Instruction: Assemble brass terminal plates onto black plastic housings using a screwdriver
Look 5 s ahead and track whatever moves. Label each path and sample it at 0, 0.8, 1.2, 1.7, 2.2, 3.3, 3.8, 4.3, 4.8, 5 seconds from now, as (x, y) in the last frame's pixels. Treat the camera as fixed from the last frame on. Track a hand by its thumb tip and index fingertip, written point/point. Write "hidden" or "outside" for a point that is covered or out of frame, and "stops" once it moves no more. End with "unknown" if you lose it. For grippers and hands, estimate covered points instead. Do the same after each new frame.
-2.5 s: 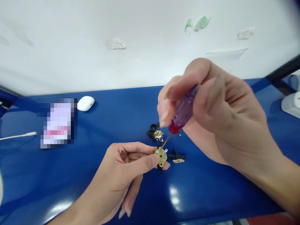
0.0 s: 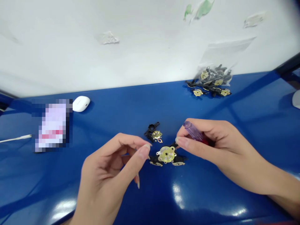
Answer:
purple and red handled screwdriver: (202, 138) (195, 148) (195, 148) (194, 148) (194, 149) (205, 151) (204, 116) (207, 114) (205, 116) (207, 119)
black plastic housing with brass plate: (167, 154) (163, 170) (163, 169) (163, 170) (163, 170) (170, 180) (165, 169) (161, 153) (158, 148) (154, 143)
tiny metal screw: (180, 135) (180, 135) (180, 135) (180, 135) (180, 135) (180, 135) (180, 135) (181, 135) (178, 138) (173, 145)
left hand: (150, 143)/(147, 151) (172, 175)/(176, 165) (171, 174)/(178, 162) (171, 175)/(175, 165) (168, 174)/(174, 166) (171, 184)/(174, 157) (165, 164)/(173, 150) (167, 171)/(173, 166) (165, 166)/(172, 163) (160, 163)/(168, 158)
right hand: (173, 147)/(189, 154) (168, 159)/(181, 162) (170, 158)/(183, 163) (169, 157)/(184, 162) (171, 159)/(185, 164) (179, 162)/(188, 167) (202, 106)/(197, 116) (208, 99)/(202, 114) (207, 102)/(200, 116) (215, 101)/(202, 116)

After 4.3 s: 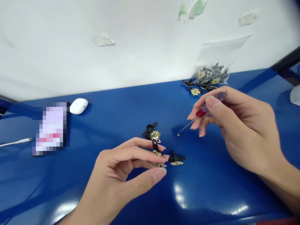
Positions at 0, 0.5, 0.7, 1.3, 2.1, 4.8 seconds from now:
purple and red handled screwdriver: (202, 113) (200, 116) (201, 118) (198, 133) (210, 128) hidden
black plastic housing with brass plate: (157, 153) (154, 148) (151, 143) (152, 145) (155, 147) (158, 169)
tiny metal screw: (179, 135) (175, 138) (170, 145) (157, 162) (167, 157) hidden
left hand: (164, 172)/(169, 166) (162, 166)/(168, 163) (157, 163)/(164, 158) (158, 161)/(165, 161) (157, 155)/(152, 127) (169, 168)/(161, 161)
right hand: (202, 99)/(197, 114) (202, 101)/(195, 116) (208, 100)/(197, 115) (206, 116)/(199, 132) (219, 107)/(209, 124) unknown

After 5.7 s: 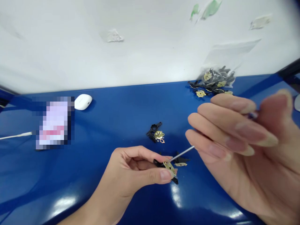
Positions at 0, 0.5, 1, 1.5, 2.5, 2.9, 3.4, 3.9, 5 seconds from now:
purple and red handled screwdriver: (217, 134) (208, 134) (207, 129) (223, 135) (228, 135) (226, 132) (216, 134) (210, 131) (202, 135)
black plastic housing with brass plate: (169, 169) (167, 167) (168, 174) (173, 179) (175, 178) (176, 178) (171, 172) (170, 170) (154, 150)
tiny metal screw: (166, 163) (165, 161) (166, 165) (171, 169) (175, 166) (177, 167) (171, 160) (168, 163) hidden
left hand: (179, 178)/(168, 164) (177, 173)/(166, 163) (180, 178)/(168, 167) (184, 181)/(176, 171) (184, 181)/(173, 169) (185, 183)/(171, 169) (180, 173)/(170, 163) (180, 173)/(171, 161) (158, 153)/(155, 145)

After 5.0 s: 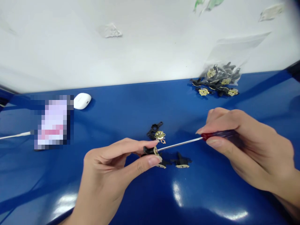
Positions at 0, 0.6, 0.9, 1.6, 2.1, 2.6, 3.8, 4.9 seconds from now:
purple and red handled screwdriver: (206, 137) (205, 141) (207, 142) (205, 141) (204, 140) (204, 147) (204, 141) (201, 142)
black plastic housing with brass plate: (153, 153) (156, 156) (156, 155) (157, 156) (157, 157) (153, 155) (157, 156) (158, 162)
left hand: (158, 156)/(155, 148) (161, 157)/(157, 153) (163, 157)/(159, 152) (164, 159)/(160, 154) (166, 160)/(162, 155) (160, 157)/(160, 152) (162, 158)/(166, 152) (158, 163)/(167, 160)
right hand: (202, 140)/(200, 140) (199, 144)/(200, 147) (200, 144)/(204, 148) (194, 149)/(199, 143) (194, 146)/(197, 144) (196, 149)/(198, 152) (197, 141)/(196, 146) (191, 148)/(199, 153)

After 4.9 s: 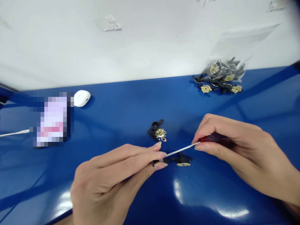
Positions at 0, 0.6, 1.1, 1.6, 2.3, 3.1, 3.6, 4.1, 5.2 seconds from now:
purple and red handled screwdriver: (204, 140) (202, 138) (203, 140) (201, 141) (202, 140) (209, 118) (207, 122) (210, 123) (210, 123)
black plastic housing with brass plate: (158, 160) (154, 149) (155, 154) (154, 154) (156, 154) (158, 147) (158, 147) (162, 152) (169, 154)
left hand: (158, 162)/(168, 158) (159, 152)/(157, 140) (157, 155)/(160, 153) (153, 156)/(158, 157) (160, 155)/(161, 154) (163, 152)/(151, 148) (160, 138)/(158, 137) (166, 144)/(160, 147) (176, 163)/(170, 151)
right hand: (192, 146)/(201, 152) (191, 151)/(193, 147) (192, 145)/(196, 144) (191, 143)/(195, 147) (191, 140)/(197, 148) (202, 120)/(204, 119) (200, 122)/(205, 123) (185, 152)/(182, 138) (183, 158)/(176, 155)

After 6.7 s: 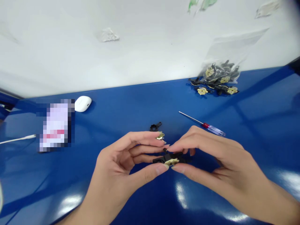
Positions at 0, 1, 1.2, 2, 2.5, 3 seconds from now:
black plastic housing with brass plate: (169, 160) (177, 130) (178, 129) (179, 127) (191, 128) (182, 128)
left hand: (170, 164)/(162, 138) (163, 164)/(170, 160) (162, 164)/(169, 157) (161, 165)/(169, 158) stops
right hand: (175, 165)/(170, 156) (186, 133)/(181, 129) (188, 130)/(183, 127) (191, 130)/(184, 127) (200, 123)/(190, 122) (186, 129)/(174, 134)

